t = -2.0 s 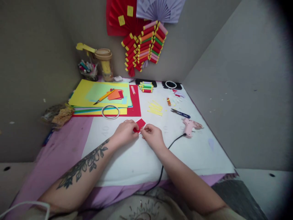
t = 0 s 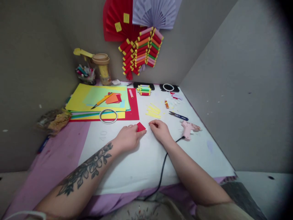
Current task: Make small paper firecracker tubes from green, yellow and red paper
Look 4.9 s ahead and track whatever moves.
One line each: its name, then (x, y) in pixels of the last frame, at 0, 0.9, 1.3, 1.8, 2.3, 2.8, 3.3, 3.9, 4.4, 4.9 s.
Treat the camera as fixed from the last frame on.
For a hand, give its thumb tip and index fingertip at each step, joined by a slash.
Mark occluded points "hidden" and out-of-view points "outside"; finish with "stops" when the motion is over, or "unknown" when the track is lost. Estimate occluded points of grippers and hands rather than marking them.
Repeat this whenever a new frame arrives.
small red paper rectangle: (141, 128) (139, 124) (140, 121) (133, 119) (130, 117) (133, 116) (130, 115) (128, 114) (132, 116) (134, 120)
dark blue thread snips: (179, 116) (179, 116) (179, 116) (179, 116) (179, 116) (178, 116) (177, 108) (146, 120) (146, 122) (151, 119)
left hand: (138, 137)/(146, 132) (140, 125)/(137, 129) (142, 126)/(136, 118) (137, 124)/(128, 113) (133, 122)/(121, 110) (136, 123)/(136, 118) (133, 120)/(133, 116) (132, 120)/(131, 118) (134, 122)/(135, 120) (138, 125)/(139, 125)
right hand: (152, 125)/(149, 125) (147, 126)/(146, 124) (146, 124)/(147, 123) (152, 113)/(153, 112) (135, 103)/(137, 107) (184, 113)/(182, 113) (174, 106)/(175, 107) (146, 119)/(141, 121) (146, 120)/(143, 124) (149, 118)/(146, 117)

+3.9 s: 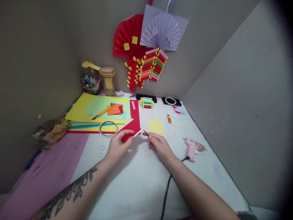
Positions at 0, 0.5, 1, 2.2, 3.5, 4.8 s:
small red paper rectangle: (130, 130) (133, 131) (135, 136) (138, 138) stops
dark blue thread snips: (148, 135) (149, 137) (154, 134) (144, 148) (147, 142) (143, 146)
left hand: (134, 136)/(133, 133) (136, 139)/(137, 136) (140, 143)/(140, 142) (138, 145)/(138, 143) (132, 136)/(132, 134) (136, 143)/(138, 142)
right hand: (149, 135)/(143, 137) (149, 137)/(145, 141) (151, 135)/(149, 132) (145, 142)/(141, 153) (146, 146)/(144, 139) (144, 148)/(143, 140)

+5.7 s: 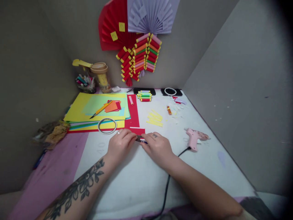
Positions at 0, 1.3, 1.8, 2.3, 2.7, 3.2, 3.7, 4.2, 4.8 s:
dark blue thread snips: (142, 141) (144, 141) (143, 141) (149, 135) (153, 135) (159, 136) (165, 137) (165, 137) (162, 137)
left hand: (135, 137)/(135, 136) (135, 138)/(135, 140) (136, 137)/(136, 138) (133, 133)/(133, 136) (141, 138)/(142, 136) (138, 139)/(140, 131) (135, 138)/(135, 128) (133, 137)/(135, 131) (134, 137)/(136, 132)
right hand: (142, 141)/(141, 136) (142, 141)/(142, 137) (142, 142)/(142, 138) (149, 136)/(149, 133) (151, 136)/(149, 136) (156, 132)/(155, 135) (182, 101)/(182, 102) (175, 101)/(176, 100) (165, 138)/(166, 134)

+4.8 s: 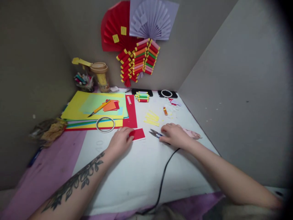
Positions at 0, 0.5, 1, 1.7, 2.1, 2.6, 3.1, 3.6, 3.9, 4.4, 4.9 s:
small red paper rectangle: (137, 134) (137, 134) (136, 133) (143, 128) (143, 129) (143, 129) (140, 125) (139, 128) (139, 128) (140, 127) (140, 124)
dark blue thread snips: (158, 135) (169, 126) stops
left hand: (132, 135)/(134, 131) (130, 139)/(133, 139) (129, 141)/(132, 129) (136, 133)/(133, 139) (140, 140)/(136, 144) (139, 141)/(135, 144) (137, 136)/(134, 141) (138, 138)/(137, 141) (138, 138)/(138, 140) (138, 138)/(136, 144) (132, 133)/(130, 139)
right hand: (161, 136)/(162, 133) (141, 147)/(136, 140) (147, 137)/(148, 139) (147, 131)/(150, 124) (148, 130)/(151, 124) (148, 130)/(151, 124) (143, 136)/(140, 136) (143, 137)/(140, 138) (143, 137)/(139, 137) (143, 137)/(140, 139) (175, 117)/(175, 112)

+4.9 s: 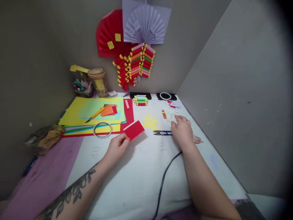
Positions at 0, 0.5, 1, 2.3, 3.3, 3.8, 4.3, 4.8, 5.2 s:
small red paper rectangle: (134, 130) (138, 140) (136, 150) (139, 151) (139, 146) (136, 141) stops
left hand: (129, 139)/(126, 145) (129, 138)/(129, 140) (133, 143)/(134, 145) (135, 147)/(138, 147) (130, 141)/(131, 143) (128, 137)/(127, 138) (128, 137)/(127, 137) (128, 142)/(129, 136) (127, 141)/(126, 136)
right hand: (174, 121)/(173, 116) (145, 136)/(145, 133) (138, 143)/(134, 143) (140, 143)/(136, 145) (153, 131)/(150, 133) (159, 124)/(156, 123) (171, 121)/(172, 115) (152, 128)/(151, 128) (150, 128)/(149, 128)

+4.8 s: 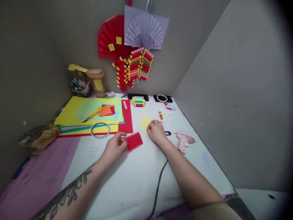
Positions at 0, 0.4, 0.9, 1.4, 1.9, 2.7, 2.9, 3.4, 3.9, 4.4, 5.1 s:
narrow yellow paper strip: hidden hidden (140, 130) (134, 134) (140, 144) (136, 146) stops
left hand: (126, 143)/(127, 137) (125, 141)/(125, 136) (127, 139)/(127, 139) (127, 136)/(126, 140) (127, 146)/(130, 146) (128, 147)/(131, 146) (127, 147)/(131, 147) (128, 149)/(132, 147) (126, 149)/(133, 147) (129, 149)/(135, 149) (126, 153)/(129, 155)
right hand: (149, 129)/(148, 129) (148, 128)/(146, 129) (144, 130)/(142, 131) (138, 134)/(139, 130) (138, 142)/(144, 142) (136, 146)/(138, 143) (136, 146)/(138, 143) (136, 146)/(138, 144) (142, 142)/(142, 138) (143, 142)/(142, 138) (143, 140)/(142, 135)

